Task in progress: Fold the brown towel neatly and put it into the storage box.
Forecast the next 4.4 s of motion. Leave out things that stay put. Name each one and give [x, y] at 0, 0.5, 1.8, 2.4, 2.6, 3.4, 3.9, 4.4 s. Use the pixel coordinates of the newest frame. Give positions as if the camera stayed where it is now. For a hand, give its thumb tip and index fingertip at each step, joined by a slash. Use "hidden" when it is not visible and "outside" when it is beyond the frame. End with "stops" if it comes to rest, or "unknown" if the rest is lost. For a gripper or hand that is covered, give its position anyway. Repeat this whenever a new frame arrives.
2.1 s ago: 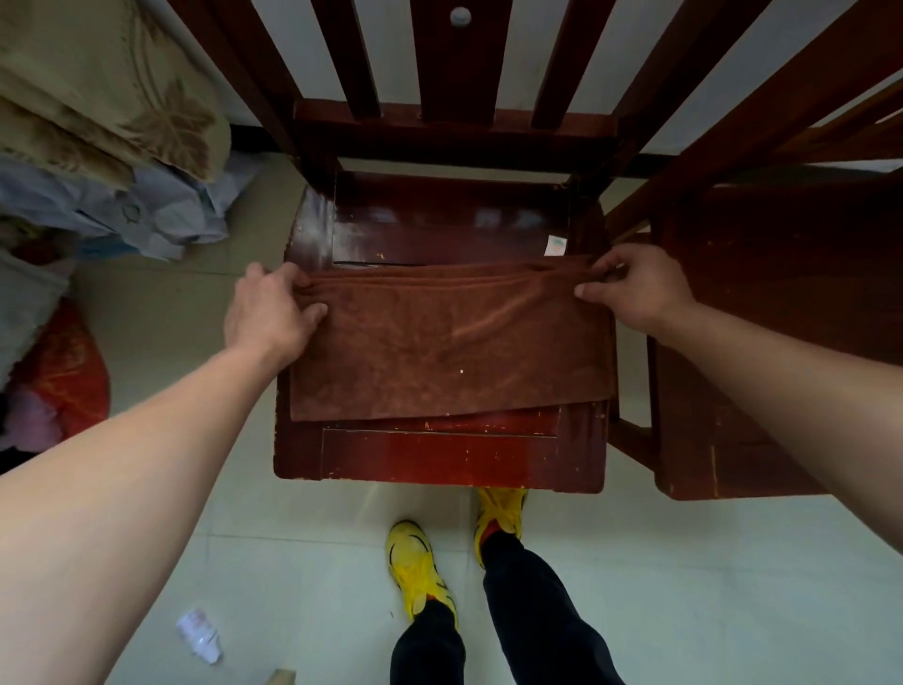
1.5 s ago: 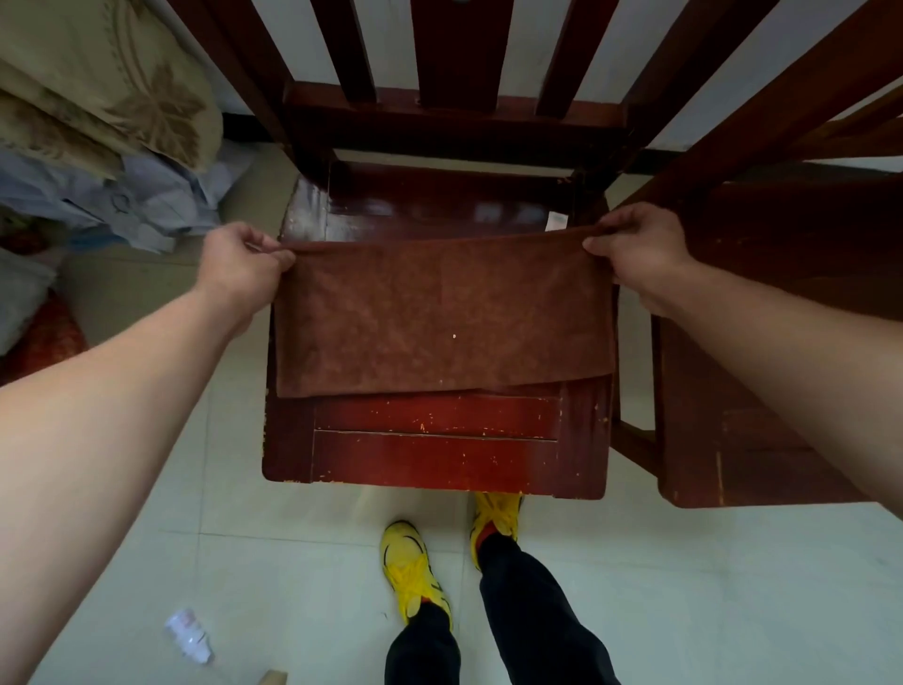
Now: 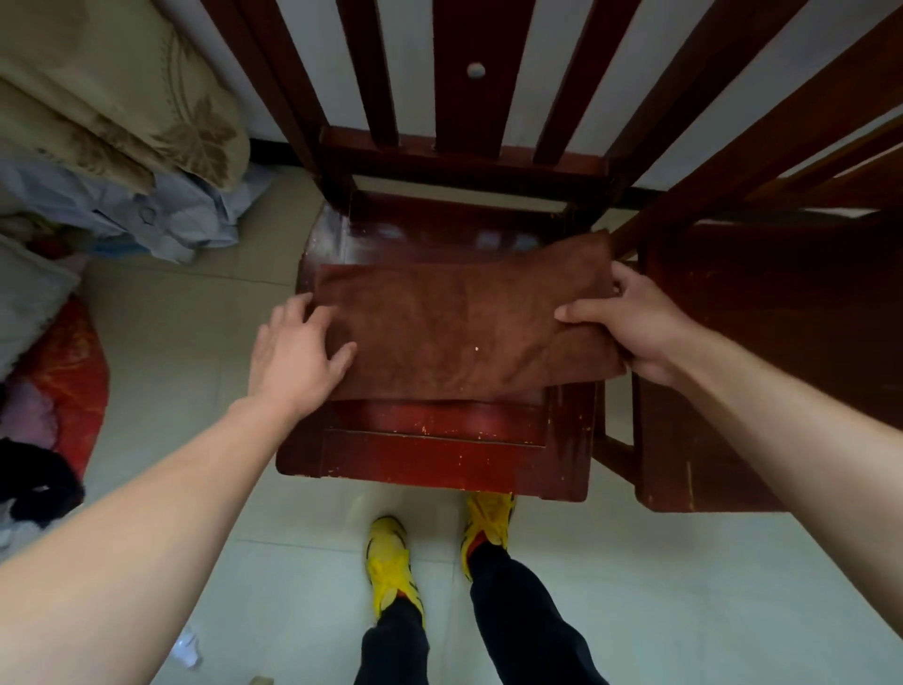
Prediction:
brown towel: [468, 328] [403, 313] [429, 335] [415, 347] [403, 348] [400, 350] [395, 403] outside
left hand: [353, 343]/[331, 308] [206, 388]/[212, 376] [407, 293]/[412, 307] [431, 282]/[422, 279] [375, 305]/[395, 280] [381, 317]/[392, 288] [342, 375]/[376, 347] outside
right hand: [553, 312]/[565, 270] [331, 331]/[352, 287] [451, 364]/[466, 356] [467, 412]/[449, 358] [441, 447]/[418, 395] [394, 401]/[439, 374] [418, 446]/[444, 415] outside

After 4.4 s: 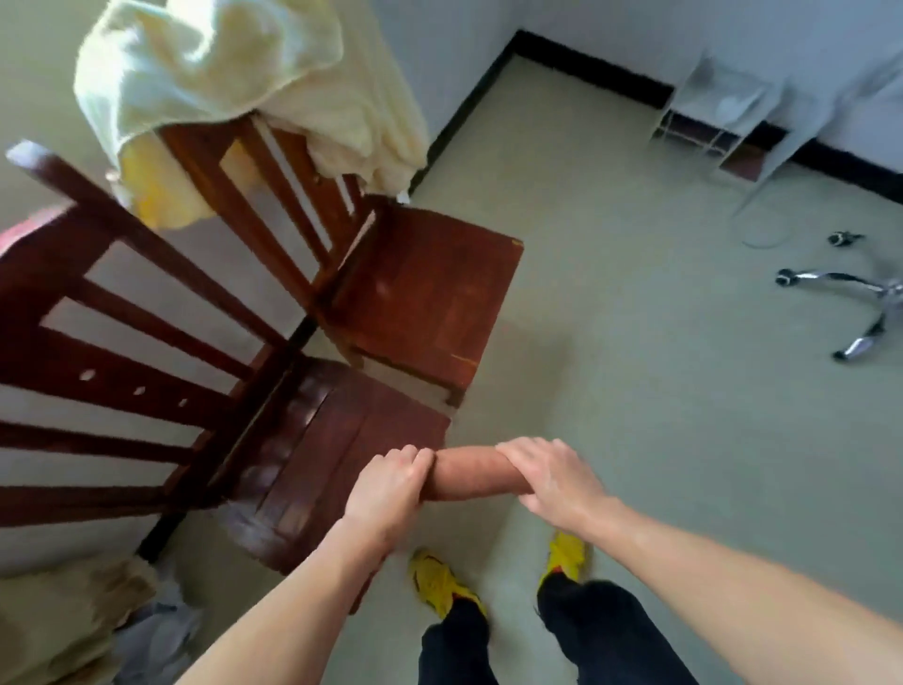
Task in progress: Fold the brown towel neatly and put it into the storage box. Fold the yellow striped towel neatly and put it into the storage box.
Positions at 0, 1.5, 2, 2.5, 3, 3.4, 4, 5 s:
brown towel: [474, 473] outside outside hidden hidden outside outside outside
left hand: [407, 522]/[419, 486] outside outside outside outside outside outside outside
right hand: [525, 515]/[504, 462] outside outside unknown

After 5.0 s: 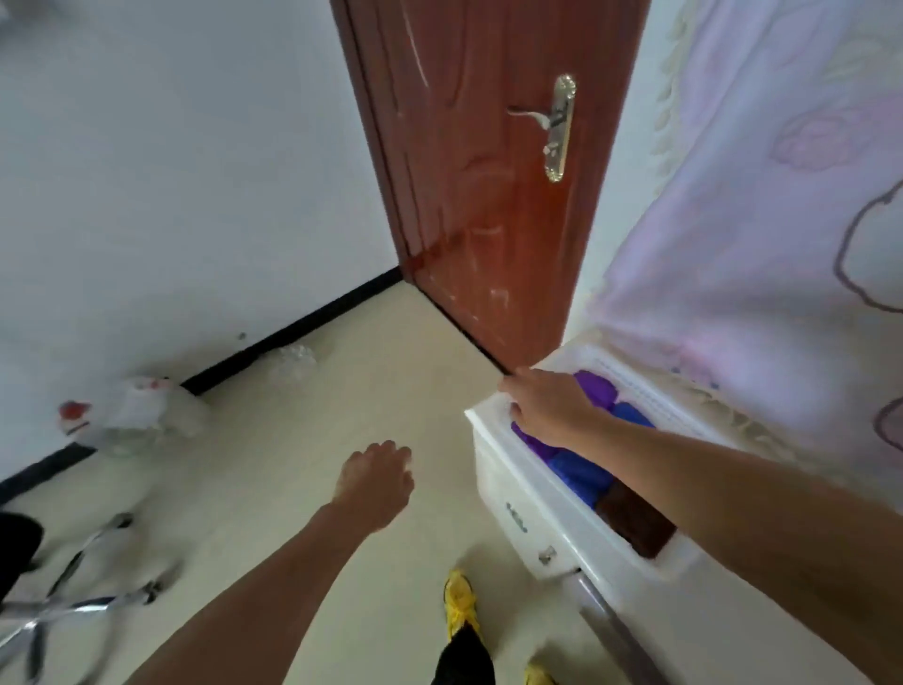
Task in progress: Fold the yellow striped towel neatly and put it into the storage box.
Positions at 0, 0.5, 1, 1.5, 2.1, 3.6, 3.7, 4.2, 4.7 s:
left hand: [409, 464]/[408, 456] outside unknown
right hand: [515, 400]/[511, 392] outside unknown

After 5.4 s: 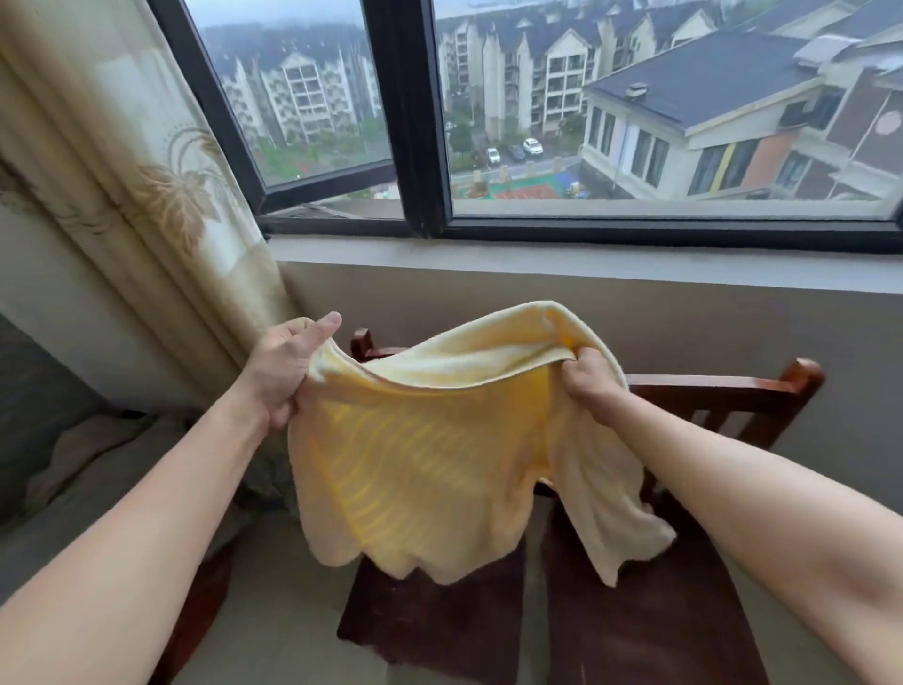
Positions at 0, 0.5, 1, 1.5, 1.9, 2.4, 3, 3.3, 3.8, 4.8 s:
yellow striped towel: [459, 438] [470, 477] [527, 491] [519, 535] [491, 540] [505, 543] [510, 544] [497, 537] [511, 557] [513, 550]
left hand: [343, 314]/[328, 345] [352, 468]/[361, 466] [422, 458]/[424, 456] [430, 516]/[427, 515] [380, 505]/[378, 501] [409, 583]/[400, 580] [408, 541]/[401, 545] [374, 485]/[372, 485] [369, 570]/[369, 570] [549, 557]/[551, 554]
right hand: [569, 360]/[563, 369] [620, 372]/[623, 393] [641, 453]/[654, 455] [526, 544]/[529, 499] [491, 510]/[495, 513] [451, 571]/[450, 547] [462, 543]/[467, 520] [470, 557]/[470, 534] [462, 619]/[460, 595] [642, 581]/[648, 594]

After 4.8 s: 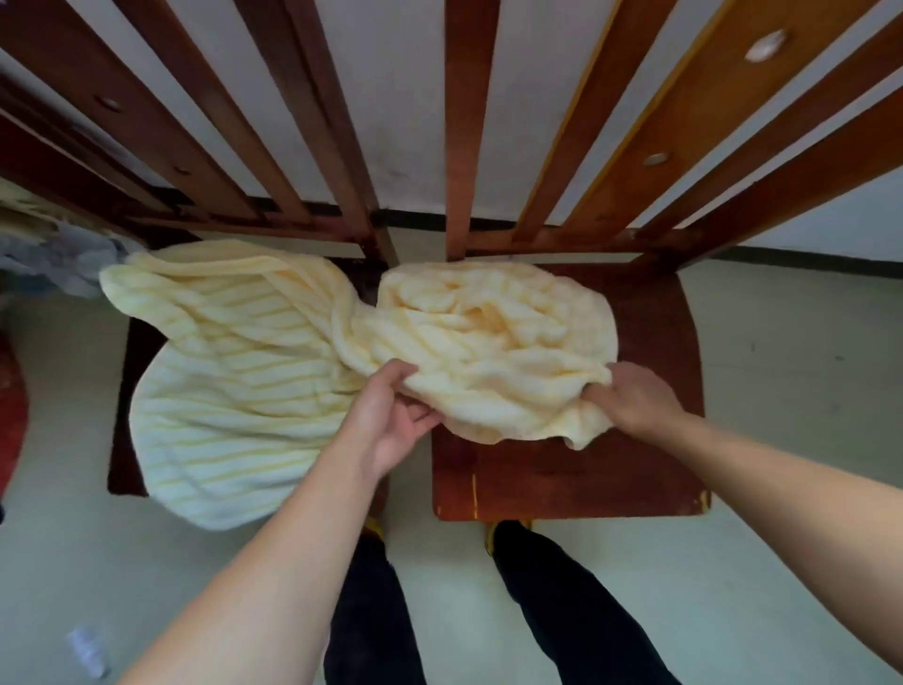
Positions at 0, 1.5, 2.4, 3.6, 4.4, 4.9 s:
yellow striped towel: [367, 353] [444, 393] [498, 340] [528, 381] [645, 480] outside
left hand: [422, 371]/[430, 360] [593, 607]/[591, 616] [541, 386]/[528, 378] [633, 569]/[625, 571] outside outside
right hand: [579, 381]/[584, 394] [634, 445]/[641, 446] [703, 358]/[697, 346] [743, 396]/[760, 373] outside outside

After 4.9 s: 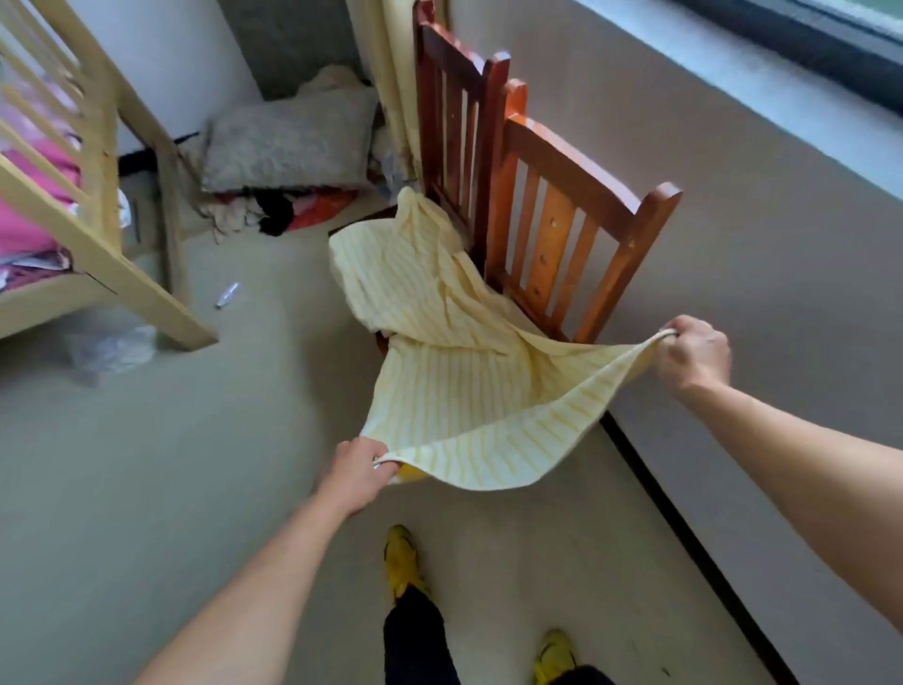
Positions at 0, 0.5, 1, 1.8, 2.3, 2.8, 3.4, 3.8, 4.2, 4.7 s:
yellow striped towel: [466, 346] [493, 404] [513, 437] [541, 435] [431, 325] [406, 279] [431, 328] [432, 329] [419, 312] [410, 288]
left hand: [395, 462]/[373, 480] [441, 564]/[409, 588] [442, 611]/[408, 661] [443, 550]/[427, 562] [318, 351]/[301, 369] [357, 295]/[344, 299] [398, 358]/[393, 363] [383, 367]/[377, 370] [356, 300]/[354, 302] [352, 245]/[346, 246]
right hand: [675, 347]/[656, 339] [781, 328]/[758, 315] [860, 308]/[830, 307] [823, 319]/[803, 326] [551, 195]/[552, 203] [495, 245]/[494, 255] [480, 310]/[492, 307] [513, 313]/[520, 327] [456, 277]/[458, 268] [414, 257]/[423, 240]

